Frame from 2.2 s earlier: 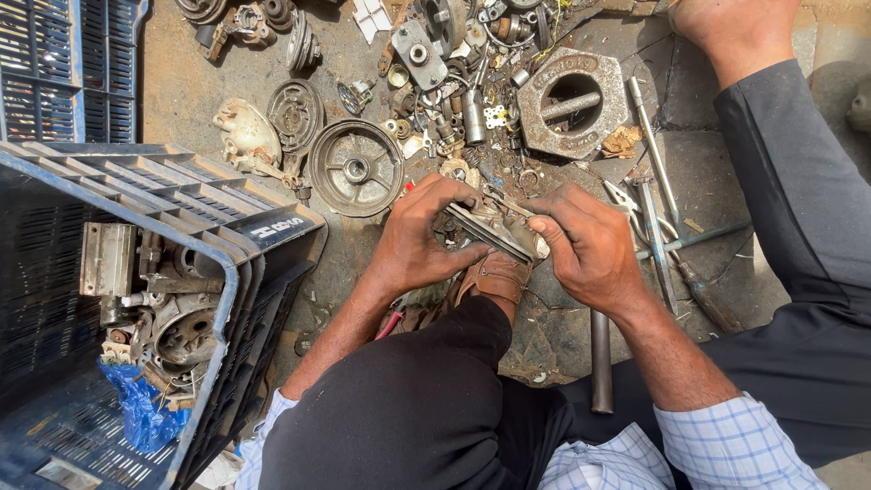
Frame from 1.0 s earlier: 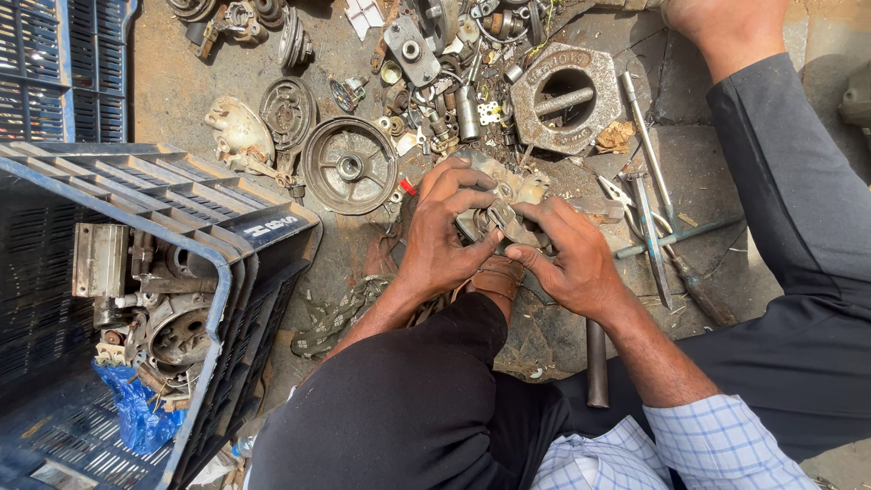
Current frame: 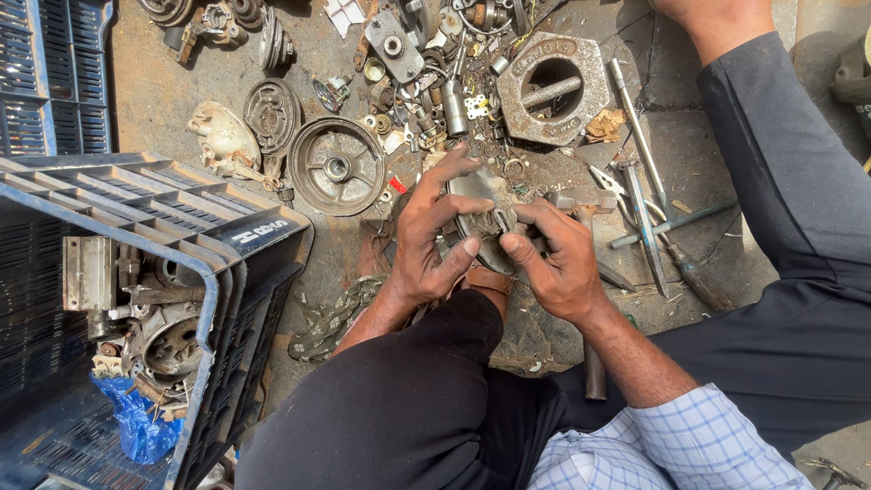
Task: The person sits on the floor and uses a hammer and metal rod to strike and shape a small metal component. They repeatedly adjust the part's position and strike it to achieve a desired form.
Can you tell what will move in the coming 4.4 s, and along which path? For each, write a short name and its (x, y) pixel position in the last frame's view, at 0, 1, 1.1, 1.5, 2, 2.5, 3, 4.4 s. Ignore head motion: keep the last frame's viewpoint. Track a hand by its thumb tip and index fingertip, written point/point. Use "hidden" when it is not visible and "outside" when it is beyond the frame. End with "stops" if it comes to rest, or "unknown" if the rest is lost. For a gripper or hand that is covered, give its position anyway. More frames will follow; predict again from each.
round metal brake plate with lever: (483, 207) (502, 196) (498, 200) (491, 203) (480, 178) (490, 177) (494, 190) (555, 137)
left hand: (482, 239)/(487, 205) (519, 260)/(470, 171) (519, 277)/(473, 156) (507, 257)/(473, 147) (492, 217)/(468, 130) (499, 218)/(485, 133) (500, 231)/(494, 163) (552, 107)/(544, 64)
right hand: (508, 241)/(508, 216) (538, 213)/(527, 206) (533, 214)/(523, 210) (525, 199)/(513, 214) (510, 198)/(513, 156) (512, 205)/(515, 165) (501, 202)/(510, 155) (592, 148)/(582, 149)

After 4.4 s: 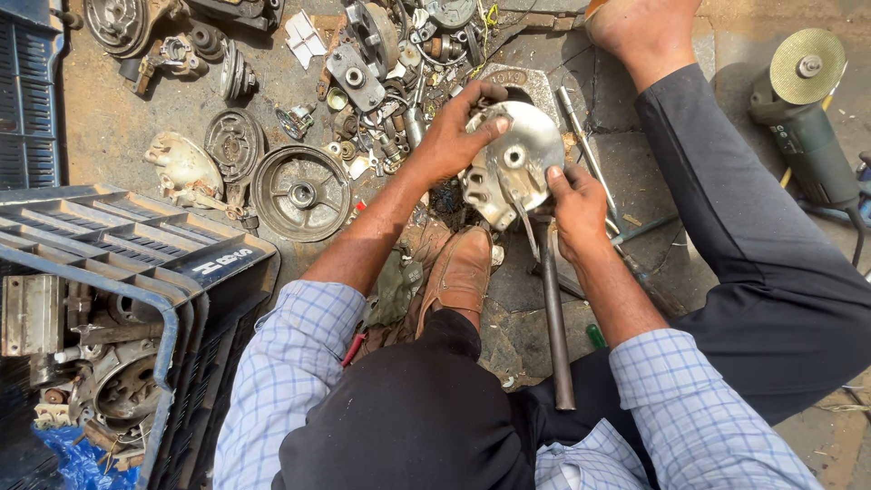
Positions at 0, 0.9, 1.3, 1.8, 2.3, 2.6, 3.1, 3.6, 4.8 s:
round metal brake plate with lever: (513, 159) (504, 126) (493, 148) stops
hammer with steel handle: (553, 299) (553, 299) (553, 299) (553, 299) (570, 289) (652, 280) (640, 279) (709, 314) (593, 282)
steel chisel rod: (629, 265) (629, 265) (629, 265) (629, 265) (629, 265) (629, 265) (629, 265) (674, 259) (543, 88)
left hand: (508, 132)/(499, 93) (471, 103)/(454, 62) (473, 169)/(454, 164) (467, 167)/(449, 147) (513, 278)/(511, 263) (535, 275)/(536, 266) (518, 276)/(523, 261) (568, 224)/(595, 212) (514, 97)/(474, 69)
right hand: (548, 168)/(539, 170) (531, 159)/(530, 167) (533, 177)/(530, 183) (552, 258)/(571, 261) (540, 267)/(541, 275) (614, 261)/(610, 268) (606, 256)/(601, 263) (680, 291)/(661, 295) (571, 273)/(578, 277)

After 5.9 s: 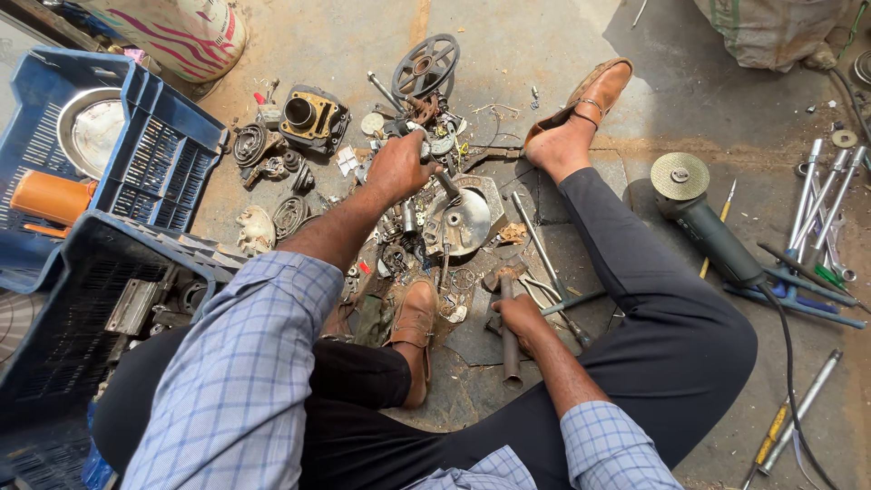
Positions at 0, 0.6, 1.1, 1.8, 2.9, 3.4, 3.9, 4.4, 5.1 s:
hammer with steel handle: (509, 320) (518, 318) (520, 327) (522, 362) (529, 330) (559, 217) (513, 204) (495, 201) (507, 201)
left hand: (442, 170)/(420, 152) (449, 163)/(429, 148) (447, 157)/(443, 143) (454, 171)/(439, 148) (463, 180)/(457, 159) (467, 186)/(468, 159) (472, 177)/(467, 160) (471, 170)/(463, 162) (459, 177)/(455, 168)
right hand: (493, 304)/(504, 307) (500, 299)/(506, 305) (501, 305)/(503, 314) (501, 337)/(504, 340) (505, 322)/(515, 325) (524, 247)/(531, 235) (498, 216)/(516, 225) (484, 193)/(501, 213) (496, 199)/(511, 218)

